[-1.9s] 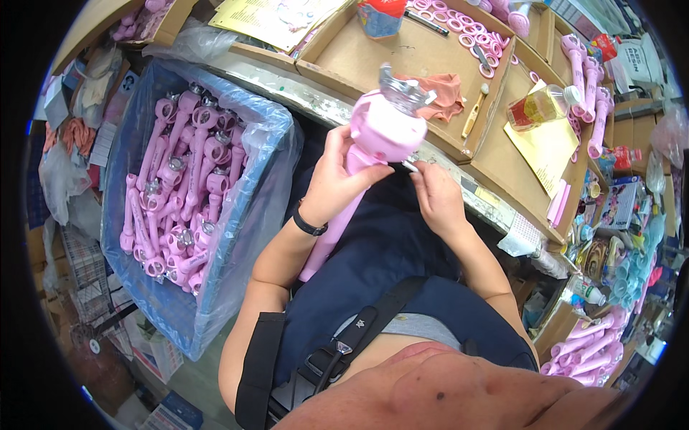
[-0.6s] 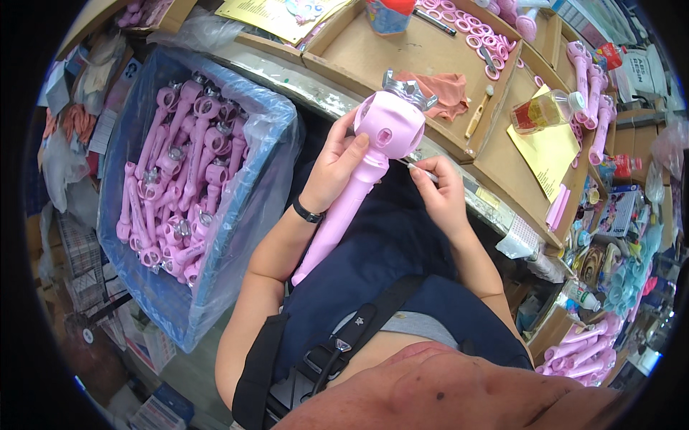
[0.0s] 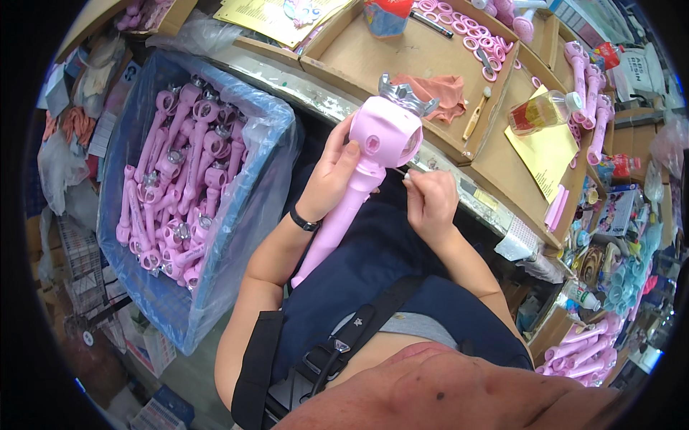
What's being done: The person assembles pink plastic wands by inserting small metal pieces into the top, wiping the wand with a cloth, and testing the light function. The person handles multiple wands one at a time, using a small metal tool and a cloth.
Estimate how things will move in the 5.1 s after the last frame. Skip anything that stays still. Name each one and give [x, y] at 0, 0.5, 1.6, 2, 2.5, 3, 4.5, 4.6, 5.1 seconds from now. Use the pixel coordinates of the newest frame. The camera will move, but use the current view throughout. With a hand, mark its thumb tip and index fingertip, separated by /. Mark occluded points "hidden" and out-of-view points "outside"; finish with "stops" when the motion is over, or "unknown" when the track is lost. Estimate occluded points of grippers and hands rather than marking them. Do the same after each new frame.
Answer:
pink wand with silver crown: [360, 185] [358, 184] [348, 127] [355, 138] [366, 128] [363, 134] [346, 161] stops
small white-handled metal tool: [403, 174] [409, 177] [398, 175] [405, 181] [402, 175] [398, 185] [491, 167] stops
left hand: [356, 144]/[358, 117] [355, 165]/[341, 111] [299, 98]/[296, 79] [321, 97]/[295, 74] [304, 97]/[288, 75] [331, 101]/[301, 81] [287, 142]/[326, 107] stops
right hand: [405, 181]/[412, 174] [402, 182]/[409, 172] [360, 198]/[390, 178] [371, 204]/[398, 188] [381, 192]/[399, 175] [382, 198]/[399, 182] [533, 179]/[543, 164] stops

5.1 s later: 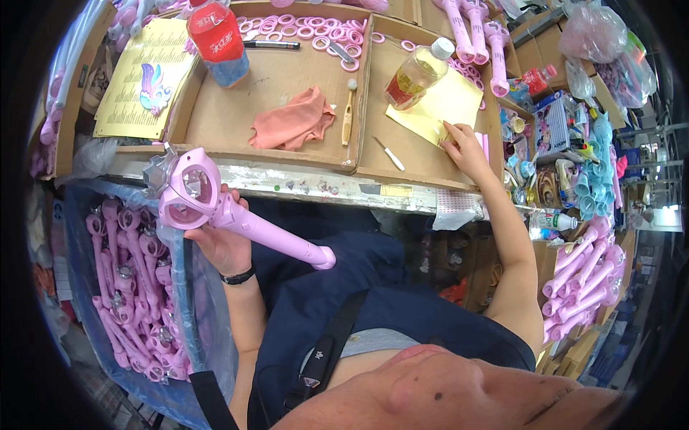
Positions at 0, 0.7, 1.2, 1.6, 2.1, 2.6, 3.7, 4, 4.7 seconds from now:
pink wand with silver crown: [245, 224] [247, 224] [246, 224] [247, 224] [244, 224] [247, 173] [271, 159] [271, 159] [280, 152]
small clear printed sticker: hidden hidden [448, 137] [446, 141] [445, 142] [445, 141] [384, 156] [303, 160] hidden
left hand: [185, 238]/[205, 184] [185, 237]/[205, 184] [186, 237]/[205, 184] [186, 237]/[206, 185] [186, 237]/[204, 185] [212, 129]/[236, 112] [325, 171]/[344, 133] [274, 177]/[283, 132] [249, 182]/[258, 169]
right hand: [443, 145]/[446, 126] [444, 148]/[446, 128] [443, 147]/[450, 128] [442, 147]/[453, 131] [441, 151]/[449, 134] [443, 147]/[446, 141] [390, 160]/[402, 157] [326, 185]/[333, 162] [302, 241]/[336, 165]

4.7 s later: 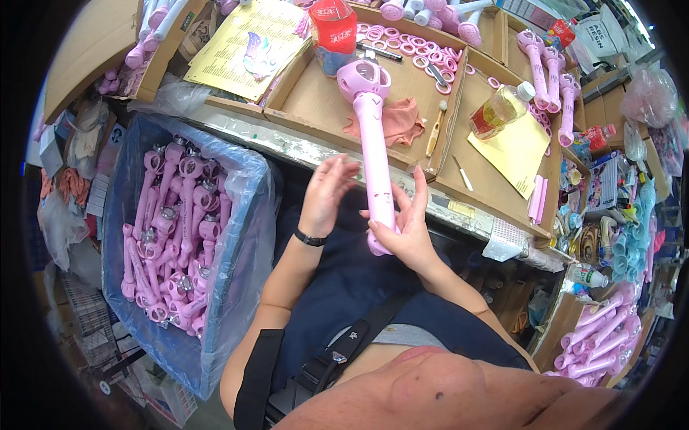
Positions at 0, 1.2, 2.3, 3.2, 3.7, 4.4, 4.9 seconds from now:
pink wand with silver crown: [374, 145] [328, 189] [327, 189] [296, 187] [339, 105] [353, 117] [333, 154]
small clear printed sticker: hidden [389, 180] [384, 180] [355, 180] hidden hidden [355, 218]
left hand: [337, 163]/[346, 155] [301, 208]/[296, 169] [299, 208]/[296, 171] [281, 208]/[272, 161] [334, 137]/[336, 109] [350, 160]/[358, 140] [263, 119]/[319, 83]
right hand: [373, 227]/[419, 170] [409, 180]/[416, 180] [402, 179]/[409, 178] [422, 169]/[452, 140] [366, 209]/[377, 177] [364, 224]/[366, 197] [367, 262]/[361, 227]

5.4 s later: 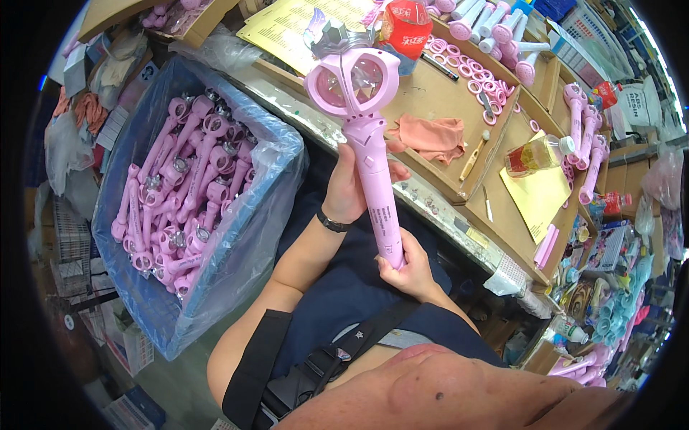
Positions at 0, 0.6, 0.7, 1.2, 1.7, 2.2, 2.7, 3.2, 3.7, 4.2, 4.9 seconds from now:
pink wand with silver crown: [370, 159] [372, 164] [377, 165] [359, 157] [376, 154] [363, 159] [367, 157] [614, 132] [571, 84] [567, 91] [567, 91]
small clear printed sticker: [382, 224] [380, 226] [374, 226] [369, 215] [374, 216] [370, 223] [377, 226] hidden hidden hidden hidden
left hand: [341, 143]/[384, 127] [378, 169]/[381, 140] [383, 175]/[385, 143] [359, 158]/[364, 130] [388, 162]/[382, 130] [318, 126]/[379, 117] [327, 119]/[374, 107] [355, 148]/[365, 143] [277, 211]/[284, 206] [214, 188]/[209, 188] [199, 205]/[191, 203]
right hand: [379, 263]/[386, 230] [380, 260]/[382, 228] [401, 227]/[406, 193] [395, 210]/[410, 166] [357, 255]/[364, 227] [356, 262]/[363, 235] [363, 261]/[369, 233] [594, 197]/[577, 185] [563, 102]/[561, 104] [577, 135]/[572, 134] [460, 152]/[461, 141]

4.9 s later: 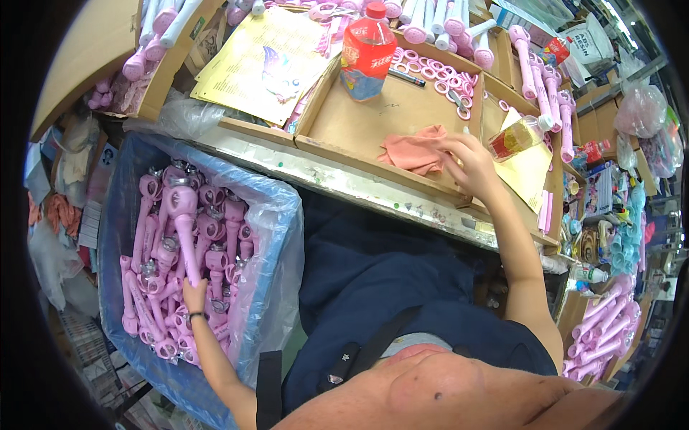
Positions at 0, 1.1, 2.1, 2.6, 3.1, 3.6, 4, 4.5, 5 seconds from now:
pink wand with silver crown: [185, 231] [415, 187] [437, 178] [415, 153] [321, 221] [325, 204] [319, 213] [308, 217] [315, 217]
salmon-orange cloth: [416, 150] [426, 150] [421, 164] [385, 253] [401, 274] [406, 269] [405, 270] [439, 253] [443, 218]
left hand: [203, 279]/[194, 278] [423, 251]/[408, 225] [367, 244]/[374, 223] [355, 227]/[359, 197] [253, 243]/[287, 172] [265, 230]/[314, 166] [283, 209]/[298, 185] [282, 202]/[285, 183] [282, 193]/[287, 189]
right hand: [449, 158]/[448, 147] [450, 156]/[465, 132] [452, 137]/[436, 129] [390, 244]/[395, 217] [409, 265]/[409, 245] [418, 233]/[396, 239] [408, 268]/[408, 240] [464, 234]/[445, 220] [428, 259]/[435, 235]

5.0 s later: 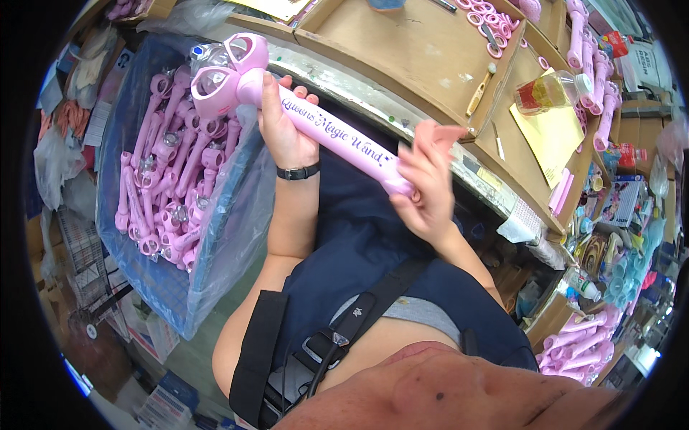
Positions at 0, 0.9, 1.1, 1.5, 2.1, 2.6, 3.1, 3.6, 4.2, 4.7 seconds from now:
pink wand with silver crown: [296, 110] [350, 153] [365, 158] [369, 160] [370, 172] [359, 174] [371, 181] [367, 173] stops
salmon-orange cloth: [436, 140] [394, 113] [410, 109] [434, 103] [425, 171] [479, 124] [463, 137] [439, 156] [465, 122] [433, 134]
left hand: [263, 79]/[274, 78] [366, 136]/[352, 99] [383, 161]/[358, 118] [390, 167]/[373, 125] [370, 154]/[378, 125] [351, 153]/[371, 129] [355, 149]/[393, 148] [355, 133]/[369, 116] [377, 139]/[372, 99] [346, 117]/[401, 134]
right hand: [407, 183]/[420, 155] [402, 136]/[421, 111] [396, 76]/[395, 59] [369, 132]/[357, 123] [429, 180]/[445, 124] [523, 134]/[513, 115] [459, 141]/[450, 92] [447, 93]/[420, 71] [398, 149]/[447, 105] [438, 95]/[433, 59]

